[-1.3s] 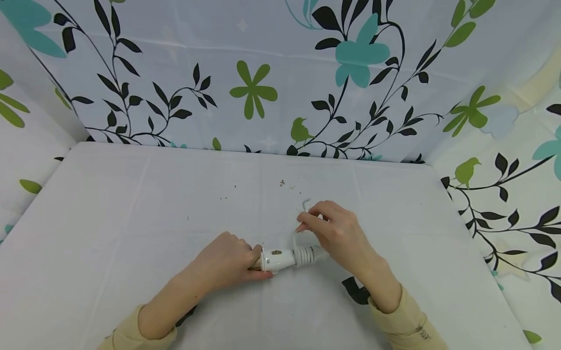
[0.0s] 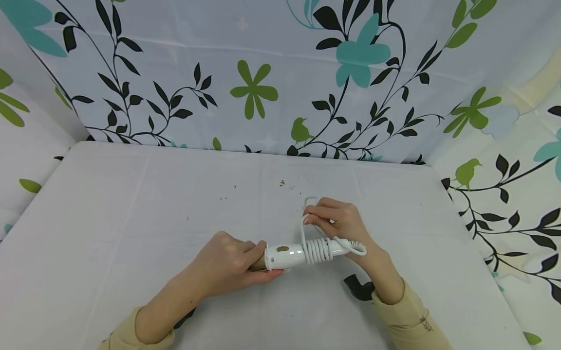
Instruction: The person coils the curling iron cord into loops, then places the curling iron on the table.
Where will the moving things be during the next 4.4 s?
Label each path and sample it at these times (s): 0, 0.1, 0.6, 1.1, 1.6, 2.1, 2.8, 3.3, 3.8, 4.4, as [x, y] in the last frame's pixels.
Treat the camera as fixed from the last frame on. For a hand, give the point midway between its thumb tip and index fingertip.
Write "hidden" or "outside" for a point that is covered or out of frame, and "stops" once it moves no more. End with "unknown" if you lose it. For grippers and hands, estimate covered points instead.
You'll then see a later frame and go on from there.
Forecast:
white and gold curling iron with cord: [282, 257] [281, 251] [271, 229] [265, 222] [259, 216] [256, 213] [260, 216] [267, 224] [273, 243] [281, 258]
left hand: [264, 264] [265, 259] [255, 246] [251, 241] [245, 237] [243, 234] [244, 239] [248, 240] [254, 258] [257, 267]
right hand: [298, 220] [296, 217] [289, 227] [285, 230] [293, 226] [296, 218] [300, 210] [298, 214] [292, 229] [299, 240]

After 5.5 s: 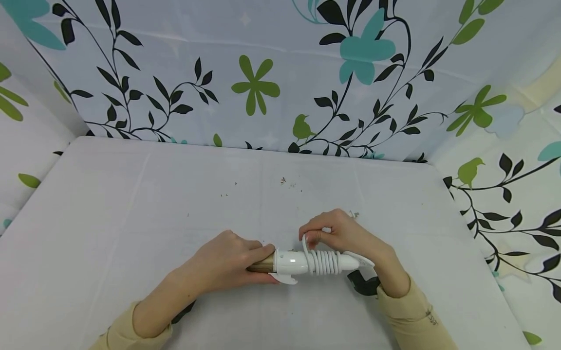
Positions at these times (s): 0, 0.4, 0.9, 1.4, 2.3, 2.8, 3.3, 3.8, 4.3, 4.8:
white and gold curling iron with cord: [288, 262] [287, 245] [282, 231] [265, 208] [258, 210] [266, 223] [272, 237] [280, 254] [283, 266] [286, 270]
left hand: [267, 271] [266, 259] [263, 247] [251, 228] [242, 234] [249, 245] [254, 256] [259, 268] [258, 276] [264, 279]
right hand: [297, 239] [298, 233] [299, 235] [298, 236] [299, 219] [301, 216] [301, 216] [299, 222] [301, 240] [301, 240]

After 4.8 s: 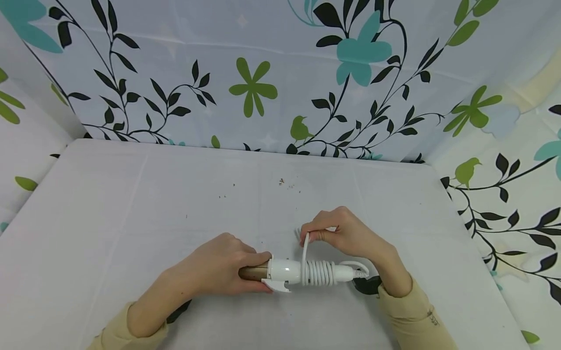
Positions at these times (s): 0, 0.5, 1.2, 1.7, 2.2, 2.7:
white and gold curling iron with cord: [284, 271] [284, 247] [277, 227] [268, 225] [265, 237] [267, 239]
left hand: [262, 281] [266, 263] [260, 248] [251, 247] [245, 256] [248, 245]
right hand: [299, 241] [293, 225] [291, 226] [294, 239] [292, 243] [290, 242]

